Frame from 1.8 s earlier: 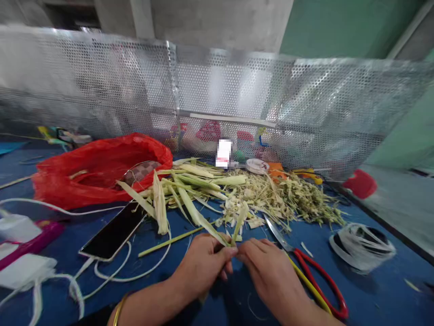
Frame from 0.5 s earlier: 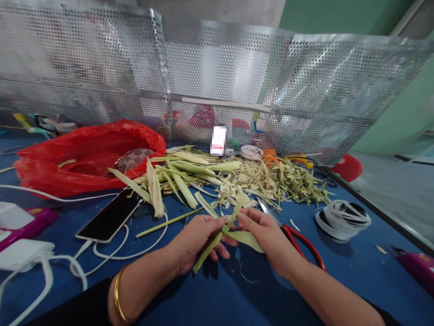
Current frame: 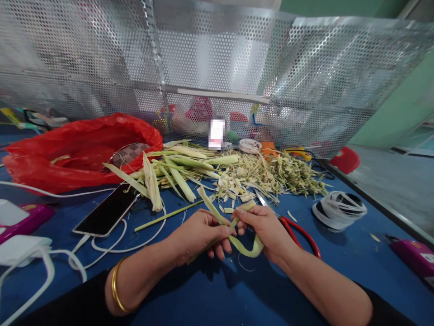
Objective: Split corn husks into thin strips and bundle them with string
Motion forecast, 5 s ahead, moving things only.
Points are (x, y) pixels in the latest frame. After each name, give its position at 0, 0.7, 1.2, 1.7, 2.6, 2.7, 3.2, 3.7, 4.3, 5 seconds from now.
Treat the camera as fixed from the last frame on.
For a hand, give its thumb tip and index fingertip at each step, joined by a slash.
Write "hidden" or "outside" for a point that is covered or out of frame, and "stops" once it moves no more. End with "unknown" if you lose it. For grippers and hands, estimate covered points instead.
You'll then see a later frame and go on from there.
pale green knotted corn husk strips: (229, 228) (230, 231) (230, 226) (224, 216) (231, 231) (235, 243) (228, 226) (225, 221) (230, 218) (224, 209)
left hand: (237, 229)/(237, 239) (238, 223)/(240, 233) (235, 219)/(234, 233) (232, 216)/(229, 225) (239, 223)/(234, 239) (247, 236)/(238, 255) (233, 221)/(234, 233) (232, 216)/(233, 218) (234, 217)/(237, 212) (226, 210)/(223, 205)
right hand: (235, 208)/(234, 217) (238, 202)/(235, 210) (242, 197)/(239, 208) (234, 219)/(240, 234) (240, 210)/(238, 206) (235, 217)/(232, 214) (235, 231)/(232, 233) (232, 230)/(226, 229) (240, 214)/(240, 219) (240, 212)/(236, 197)

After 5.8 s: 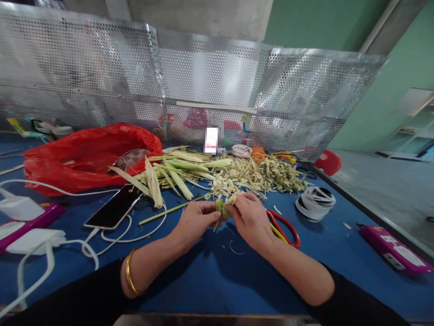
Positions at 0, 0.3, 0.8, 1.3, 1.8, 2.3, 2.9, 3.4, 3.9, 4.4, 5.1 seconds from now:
pale green knotted corn husk strips: (222, 208) (223, 206) (221, 206) (223, 210) (221, 209) (222, 212) (222, 214) (225, 221) (229, 233) (232, 230) (224, 210)
left hand: (226, 215)/(229, 217) (230, 214)/(231, 216) (224, 209)/(221, 207) (226, 217)/(219, 209) (226, 216)/(216, 212) (230, 220)/(220, 215) (227, 223)/(220, 215) (226, 228)/(225, 232) (229, 241)/(222, 242) (244, 238)/(233, 246) (233, 215)/(223, 227)
right hand: (230, 204)/(230, 213) (229, 206)/(232, 214) (232, 205)/(230, 201) (228, 206)/(229, 209) (226, 208)/(221, 211) (227, 214)/(227, 215) (227, 214)/(222, 205) (226, 213)/(227, 217) (227, 210)/(229, 216) (227, 204)/(228, 209) (237, 190)/(236, 197)

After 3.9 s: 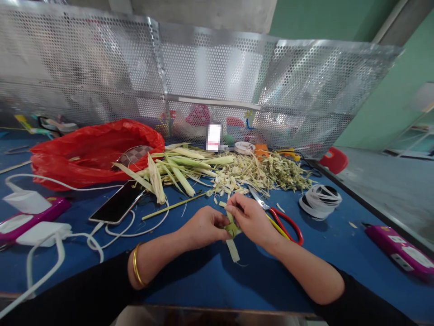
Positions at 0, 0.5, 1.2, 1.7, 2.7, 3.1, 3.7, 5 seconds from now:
pale green knotted corn husk strips: (231, 229) (234, 227) (226, 207) (226, 210) (214, 196) (214, 199) (221, 203) (220, 200)
left hand: (231, 237)/(223, 238) (246, 235)/(234, 243) (235, 212)/(225, 224) (235, 216)/(222, 228) (224, 197)/(222, 201) (224, 198)/(222, 197) (227, 207)/(224, 209) (222, 196)/(219, 202)
right hand: (229, 207)/(231, 213) (229, 201)/(230, 206) (239, 187)/(238, 194) (235, 195)/(239, 204) (220, 214)/(224, 230) (226, 214)/(226, 217) (225, 213)/(226, 221) (236, 199)/(234, 196)

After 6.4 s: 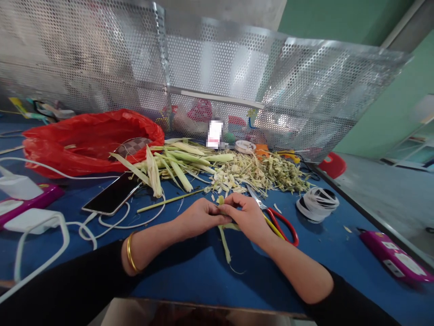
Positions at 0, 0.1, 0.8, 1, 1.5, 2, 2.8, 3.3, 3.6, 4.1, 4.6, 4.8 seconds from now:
pale green knotted corn husk strips: (222, 217) (222, 218) (217, 199) (216, 194) (221, 195) (220, 195) (217, 200) (222, 207) (222, 203) (222, 211) (223, 207) (221, 205)
left hand: (234, 220)/(218, 231) (233, 219)/(220, 231) (223, 193)/(222, 199) (218, 192)/(216, 191) (224, 198)/(218, 189) (227, 200)/(224, 203) (223, 200)/(217, 195) (226, 207)/(226, 206) (224, 195)/(222, 207) (228, 213)/(226, 220) (230, 208)/(222, 218) (228, 200)/(218, 214)
right hand: (221, 206)/(225, 212) (220, 207)/(226, 212) (246, 188)/(243, 191) (218, 212)/(222, 219) (212, 209)/(214, 219) (217, 209)/(218, 219) (214, 223)/(218, 231) (232, 195)/(230, 201) (232, 193)/(230, 199) (230, 196)/(229, 202) (233, 192)/(232, 199) (234, 192)/(231, 195)

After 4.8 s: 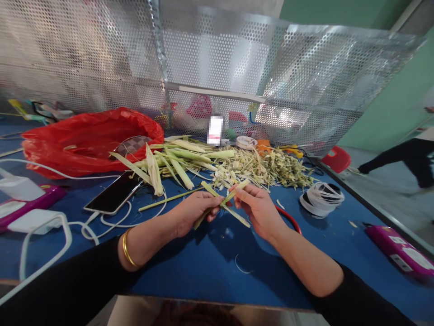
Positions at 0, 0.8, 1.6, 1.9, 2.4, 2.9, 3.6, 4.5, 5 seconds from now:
pale green knotted corn husk strips: (222, 203) (222, 204) (227, 218) (228, 215) (223, 197) (223, 199) (227, 209) (222, 196) (220, 209)
left hand: (229, 198)/(219, 212) (230, 200)/(215, 216) (230, 222)/(227, 231) (235, 213)/(227, 226) (228, 197)/(223, 201) (227, 196)/(219, 209) (232, 207)/(224, 218) (220, 184)/(225, 193) (231, 207)/(224, 216)
right hand: (235, 189)/(232, 192) (229, 193)/(231, 203) (226, 201)/(234, 209) (233, 191)/(232, 200) (225, 207)/(231, 219) (229, 209)/(234, 223) (232, 195)/(233, 205) (235, 196)/(231, 198) (231, 203)/(227, 206)

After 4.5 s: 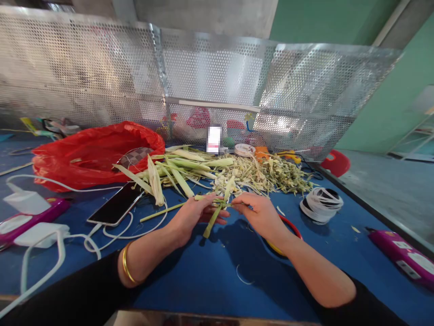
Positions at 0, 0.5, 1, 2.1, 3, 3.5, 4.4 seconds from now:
pale green knotted corn husk strips: (221, 205) (220, 217) (221, 218) (220, 205) (223, 215) (224, 219) (218, 206)
left hand: (219, 192)/(225, 201) (230, 216)/(224, 224) (230, 215)/(227, 224) (221, 207)/(223, 205) (230, 218)/(232, 218) (234, 220)/(232, 225) (224, 208)/(223, 205)
right hand: (235, 204)/(231, 206) (231, 211)/(227, 215) (231, 207)/(229, 213) (231, 207)/(229, 214) (229, 204)/(229, 211) (232, 201)/(231, 208) (220, 225)/(227, 239)

